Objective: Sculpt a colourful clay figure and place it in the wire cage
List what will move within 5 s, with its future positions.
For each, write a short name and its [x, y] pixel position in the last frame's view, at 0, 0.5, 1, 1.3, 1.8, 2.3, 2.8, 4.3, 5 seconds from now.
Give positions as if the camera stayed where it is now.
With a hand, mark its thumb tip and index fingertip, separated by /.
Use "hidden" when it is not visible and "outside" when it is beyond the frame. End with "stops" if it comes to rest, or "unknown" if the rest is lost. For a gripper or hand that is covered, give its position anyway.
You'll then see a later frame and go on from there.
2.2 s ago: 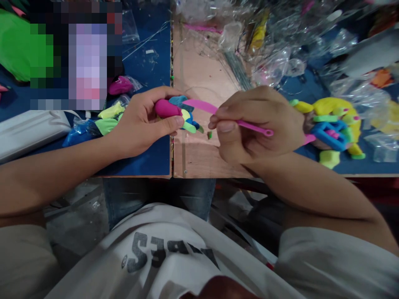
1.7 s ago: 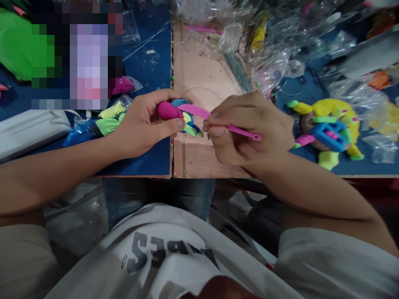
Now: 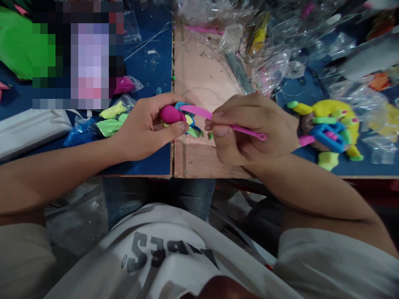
colourful clay figure with magenta head: [181, 117] [179, 115] [178, 102] [184, 99] [200, 91] [192, 99] [189, 100] [206, 81] [200, 83]
pink plastic sculpting knife: [223, 122] [232, 115] [222, 83] [222, 83] hidden hidden hidden hidden hidden
left hand: [192, 130]/[189, 116] [192, 125]/[191, 108] [177, 92]/[184, 86] [176, 107]/[189, 84] [177, 110]/[181, 65] [185, 104]/[181, 85] [181, 104]/[185, 86] [186, 96]/[176, 86] [192, 101]/[180, 85]
right hand: [213, 130]/[208, 125] [220, 122]/[218, 113] [197, 120]/[201, 97] [190, 116]/[200, 93] [214, 91]/[207, 83] [207, 95]/[193, 96] [216, 84]/[196, 93] [210, 95]/[211, 85] [207, 92]/[208, 83]

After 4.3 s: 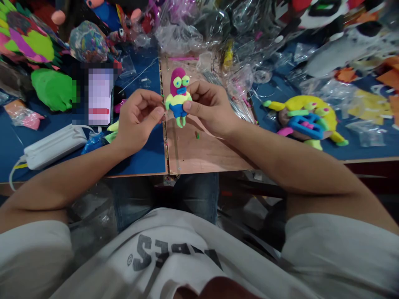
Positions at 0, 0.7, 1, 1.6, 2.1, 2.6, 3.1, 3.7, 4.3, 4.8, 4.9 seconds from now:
colourful clay figure with magenta head: [179, 98] [176, 100] [175, 100] [176, 100] [175, 105] [174, 105] [174, 107] [173, 108] [177, 102] stops
left hand: [166, 109]/[161, 103] [171, 112]/[163, 102] [170, 113]/[165, 103] [165, 107]/[163, 101] [167, 103]/[162, 104] [173, 112]/[163, 103] [175, 113]/[164, 105] [171, 107]/[164, 104] [174, 124]/[169, 99] [176, 125]/[168, 100] [177, 125]/[170, 99]
right hand: [180, 107]/[185, 100] [179, 105]/[184, 99] [178, 107]/[181, 103] [178, 110]/[181, 103] [175, 117]/[179, 108] [179, 109]/[180, 105] [177, 108]/[182, 108] [176, 112]/[182, 108] [181, 102]/[191, 104] [176, 110]/[191, 104] [176, 110]/[191, 105]

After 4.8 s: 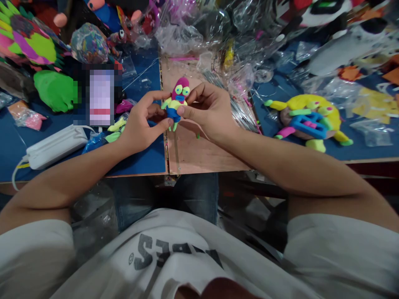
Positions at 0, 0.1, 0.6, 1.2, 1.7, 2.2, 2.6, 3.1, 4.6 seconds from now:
colourful clay figure with magenta head: [177, 103] [177, 103] [179, 99] [179, 99] [178, 97] [179, 95] [174, 111] [175, 112] [173, 119]
left hand: [176, 125]/[168, 100] [177, 125]/[170, 99] [175, 117]/[164, 110] [171, 115]/[168, 114] [174, 116]/[166, 111] [172, 111]/[163, 110] [158, 104]/[156, 107] [167, 120]/[164, 111] [168, 122]/[165, 113]
right hand: [175, 110]/[190, 104] [175, 110]/[191, 105] [177, 103]/[188, 104] [175, 103]/[190, 106] [176, 104]/[192, 104] [180, 104]/[194, 102] [177, 121]/[189, 103] [176, 120]/[187, 103] [177, 129]/[172, 124]

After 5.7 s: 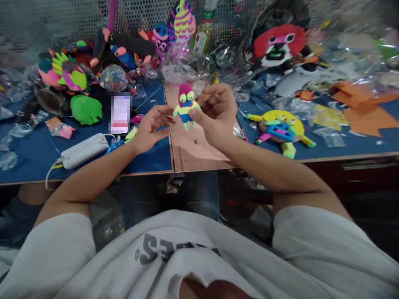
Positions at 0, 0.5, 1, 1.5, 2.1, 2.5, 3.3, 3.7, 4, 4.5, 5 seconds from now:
colourful clay figure with magenta head: [186, 106] [177, 106] [174, 102] [176, 107] [176, 118] [177, 119] [171, 107] [174, 107] [174, 109] stops
left hand: [172, 136]/[171, 114] [183, 132]/[175, 132] [180, 128]/[175, 126] [172, 128]/[170, 118] [176, 129]/[171, 119] [178, 131]/[176, 122] [178, 124]/[171, 107] [179, 129]/[170, 106] [180, 131]/[171, 107] stops
right hand: [191, 118]/[201, 99] [181, 109]/[190, 100] [179, 106]/[186, 96] [179, 114]/[184, 104] [178, 125]/[184, 116] [179, 125]/[186, 115] [174, 124]/[181, 128] [175, 123]/[182, 125] [175, 124]/[182, 124] stops

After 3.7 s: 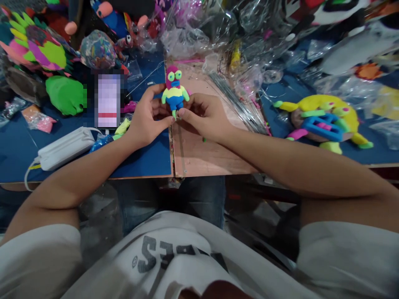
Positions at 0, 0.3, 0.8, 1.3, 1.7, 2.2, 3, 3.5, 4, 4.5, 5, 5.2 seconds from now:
colourful clay figure with magenta head: [175, 91] [175, 93] [177, 95] [178, 96] [179, 95] [177, 105] [179, 106] [181, 108] [182, 106] [182, 108] stops
left hand: [180, 122]/[169, 90] [181, 124]/[171, 91] [180, 122]/[174, 91] [179, 122]/[175, 92] [177, 122]/[169, 90] [176, 128]/[174, 95] [171, 125]/[178, 95] [169, 127]/[176, 92] [172, 126]/[178, 97] [171, 126]/[178, 97] [179, 124]/[179, 98] [175, 127]/[180, 99]
right hand: [174, 114]/[185, 116] [175, 116]/[184, 114] [175, 117]/[182, 115] [173, 120]/[183, 116] [175, 117]/[184, 114] [174, 128]/[185, 120] [176, 126]/[178, 112] stops

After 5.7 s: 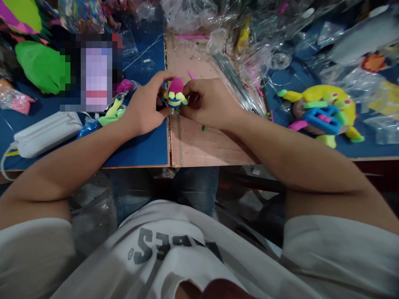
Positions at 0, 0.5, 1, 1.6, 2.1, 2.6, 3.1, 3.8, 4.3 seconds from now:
colourful clay figure with magenta head: [176, 96] [176, 91] [175, 72] [175, 71] [180, 77] [181, 78] [176, 69] [173, 68] [177, 74]
left hand: [171, 112]/[176, 81] [172, 108]/[176, 82] [177, 90]/[171, 81] [177, 98]/[167, 81] [180, 102]/[168, 86] [186, 101]/[171, 87] [181, 95]/[166, 82] [176, 95]/[168, 80] [184, 99]/[167, 84]
right hand: [182, 112]/[181, 104] [176, 108]/[183, 101] [181, 97]/[189, 93] [175, 96]/[182, 106] [173, 102]/[182, 98] [172, 104]/[178, 96] [181, 95]/[187, 100] [182, 87]/[187, 97] [169, 99]/[178, 98]

